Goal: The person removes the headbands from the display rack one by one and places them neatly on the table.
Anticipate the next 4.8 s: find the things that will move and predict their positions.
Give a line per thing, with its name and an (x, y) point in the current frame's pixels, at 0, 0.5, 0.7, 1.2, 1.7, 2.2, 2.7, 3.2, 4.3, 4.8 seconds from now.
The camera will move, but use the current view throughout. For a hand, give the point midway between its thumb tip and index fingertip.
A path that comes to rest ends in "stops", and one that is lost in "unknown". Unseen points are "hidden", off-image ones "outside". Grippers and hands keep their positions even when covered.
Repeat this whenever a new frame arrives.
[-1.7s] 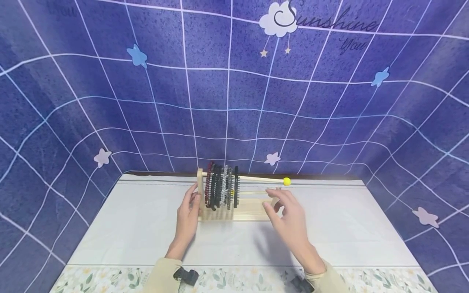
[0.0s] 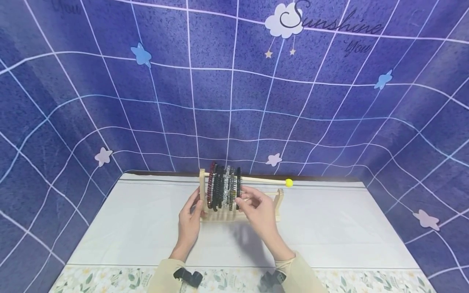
black toothed headband: (239, 187) (242, 189) (244, 187) (247, 184) (251, 182) (254, 181) (258, 180) (263, 178) (285, 175) (292, 174)
right hand: (233, 194) (237, 192) (239, 190) (245, 186) (250, 184) (253, 183) (257, 182) (264, 181) (285, 177) (293, 177)

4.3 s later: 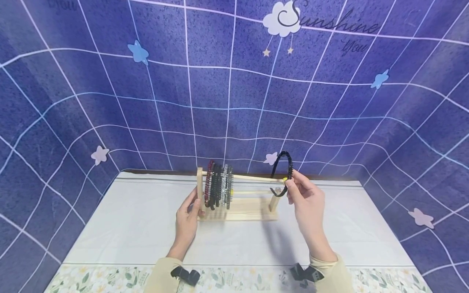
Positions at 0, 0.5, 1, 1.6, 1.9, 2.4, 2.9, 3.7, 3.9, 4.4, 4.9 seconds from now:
black toothed headband: (282, 173) (290, 173) (296, 176) (299, 180) (301, 182) (305, 186) (307, 187) (304, 190) (303, 191) (300, 196) (298, 199)
right hand: (283, 176) (291, 176) (296, 178) (299, 183) (301, 187) (302, 190) (304, 195) (304, 201) (304, 202) (304, 209) (304, 213)

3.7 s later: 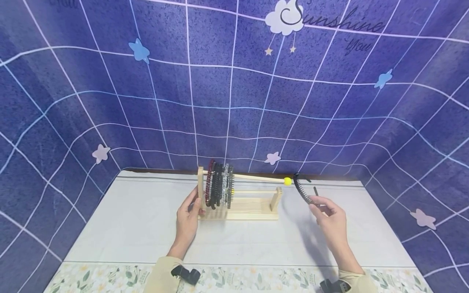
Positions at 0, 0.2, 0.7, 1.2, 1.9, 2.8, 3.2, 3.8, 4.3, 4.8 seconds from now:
black toothed headband: (305, 190) (304, 191) (301, 196) (299, 199) (297, 201) (294, 205) stops
right hand: (306, 201) (306, 203) (305, 209) (305, 213) (306, 216) (302, 218) (301, 217) (302, 217) (301, 217) (301, 210)

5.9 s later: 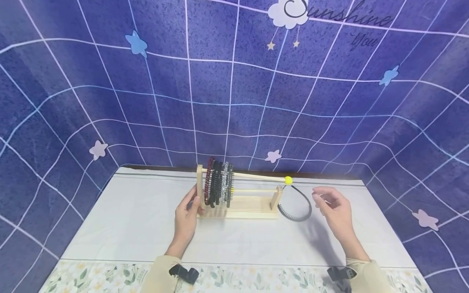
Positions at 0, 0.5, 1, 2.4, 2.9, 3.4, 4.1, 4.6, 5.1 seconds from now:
right hand: (310, 193) (307, 192) (295, 196) (259, 197) (250, 198) (240, 196) (230, 191) (227, 189) (224, 188)

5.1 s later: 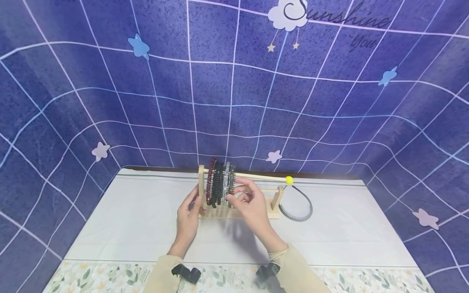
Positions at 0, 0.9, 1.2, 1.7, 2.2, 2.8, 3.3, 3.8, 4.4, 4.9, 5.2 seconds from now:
dark gray beaded headband: (232, 185) (234, 186) (236, 186) (241, 183) (244, 178) (246, 175) (249, 173) (254, 171) (266, 169) (277, 168) (283, 168)
right hand: (225, 188) (228, 187) (230, 187) (236, 184) (241, 180) (244, 177) (248, 174) (254, 174) (266, 172) (277, 171) (282, 171)

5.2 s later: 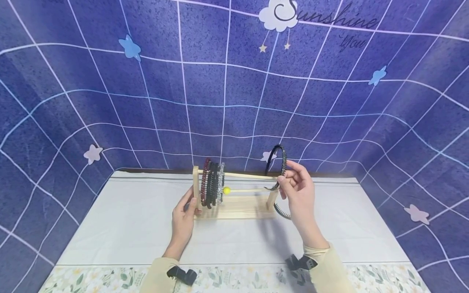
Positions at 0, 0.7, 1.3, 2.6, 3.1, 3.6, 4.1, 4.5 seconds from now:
dark gray beaded headband: (276, 168) (287, 168) (293, 170) (312, 178) (316, 181) (319, 187) (326, 190) (331, 190)
right hand: (276, 170) (287, 171) (293, 173) (309, 186) (315, 191) (321, 196) (327, 196) (331, 197)

